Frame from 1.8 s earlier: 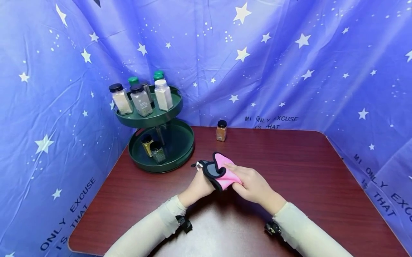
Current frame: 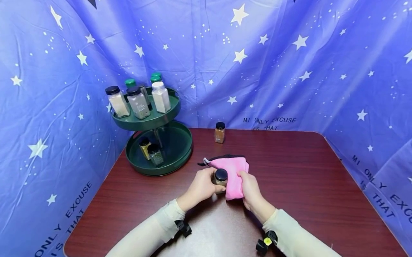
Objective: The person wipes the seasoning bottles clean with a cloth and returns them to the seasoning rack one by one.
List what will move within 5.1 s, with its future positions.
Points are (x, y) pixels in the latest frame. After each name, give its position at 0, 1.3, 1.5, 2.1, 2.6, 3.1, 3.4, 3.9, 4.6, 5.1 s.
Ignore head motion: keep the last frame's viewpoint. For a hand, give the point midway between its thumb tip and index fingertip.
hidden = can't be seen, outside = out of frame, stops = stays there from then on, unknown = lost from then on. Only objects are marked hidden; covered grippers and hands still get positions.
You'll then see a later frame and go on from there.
pink cloth with black trim: (233, 173) (236, 164) (238, 164) (239, 164) (238, 164) (235, 166) (232, 174) (234, 171) (235, 167) (236, 168)
right hand: (241, 173) (249, 162) (251, 161) (252, 161) (251, 161) (246, 167) (242, 174) (245, 171) (246, 168) (248, 166)

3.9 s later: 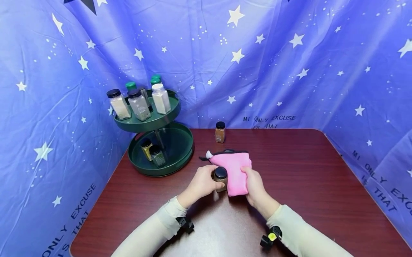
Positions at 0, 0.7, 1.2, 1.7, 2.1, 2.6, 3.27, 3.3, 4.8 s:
right hand: (245, 170) (246, 166) (248, 164) (251, 161) (252, 160) (252, 160) (248, 160) stops

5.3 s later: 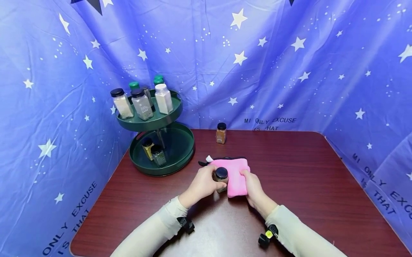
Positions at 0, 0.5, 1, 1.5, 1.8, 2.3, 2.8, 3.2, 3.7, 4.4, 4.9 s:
pink cloth with black trim: (234, 173) (236, 160) (238, 161) (239, 162) (239, 162) (239, 162) (236, 162) (235, 165) (235, 163) (236, 163) (234, 171)
right hand: (244, 172) (248, 158) (251, 157) (252, 157) (253, 158) (252, 159) (249, 160) (245, 167) (246, 163) (247, 162) (245, 171)

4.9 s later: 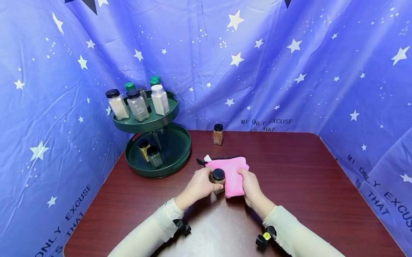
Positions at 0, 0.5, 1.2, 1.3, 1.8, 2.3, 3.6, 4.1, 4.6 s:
pink cloth with black trim: (231, 173) (237, 163) (235, 162) (235, 162) (235, 161) (233, 161) (234, 155) (240, 151) (235, 155)
black-lidded jar of tan seasoning: (218, 181) (219, 180) (218, 180) (219, 180) (215, 174) (215, 161) (219, 148) stops
left hand: (225, 183) (226, 181) (226, 182) (226, 182) (224, 175) (225, 161) (227, 149) stops
right hand: (242, 172) (252, 160) (250, 159) (250, 158) (249, 158) (242, 161) (245, 153) (254, 149) (246, 153)

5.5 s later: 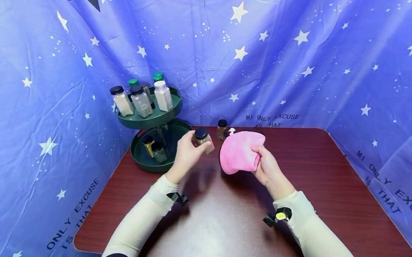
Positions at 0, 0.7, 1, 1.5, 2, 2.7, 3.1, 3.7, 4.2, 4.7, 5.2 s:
pink cloth with black trim: (241, 151) (243, 150) (243, 150) (243, 150) (243, 150) (245, 149) (246, 149) (248, 148) (251, 146) stops
black-lidded jar of tan seasoning: (204, 141) (180, 140) (178, 143) (178, 145) (175, 147) stops
left hand: (211, 140) (187, 137) (184, 139) (184, 142) (179, 146) (177, 147) (180, 146) (210, 127) (220, 127) (224, 126) (228, 128)
right hand: (256, 146) (258, 145) (258, 146) (258, 146) (258, 146) (260, 144) (260, 144) (263, 144) (266, 142) (268, 141) (269, 141)

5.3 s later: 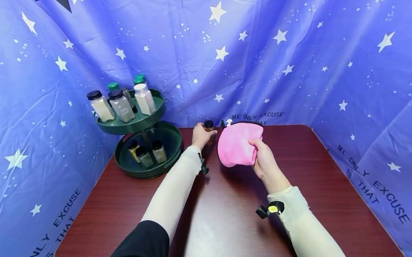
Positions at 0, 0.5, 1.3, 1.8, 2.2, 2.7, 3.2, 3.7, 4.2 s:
pink cloth with black trim: (239, 144) (240, 143) (241, 144) (240, 144) (237, 146) (235, 147) (232, 149) (229, 152) (223, 157)
black-lidded jar of orange-brown seasoning: (209, 131) (209, 131) (212, 132) (209, 143) (206, 155) (206, 168) (207, 170) stops
left hand: (215, 128) (217, 129) (219, 132) (217, 143) (214, 156) (214, 169) (216, 170) stops
right hand: (253, 139) (254, 139) (254, 139) (254, 140) (250, 141) (248, 143) (244, 145) (238, 149) (229, 160)

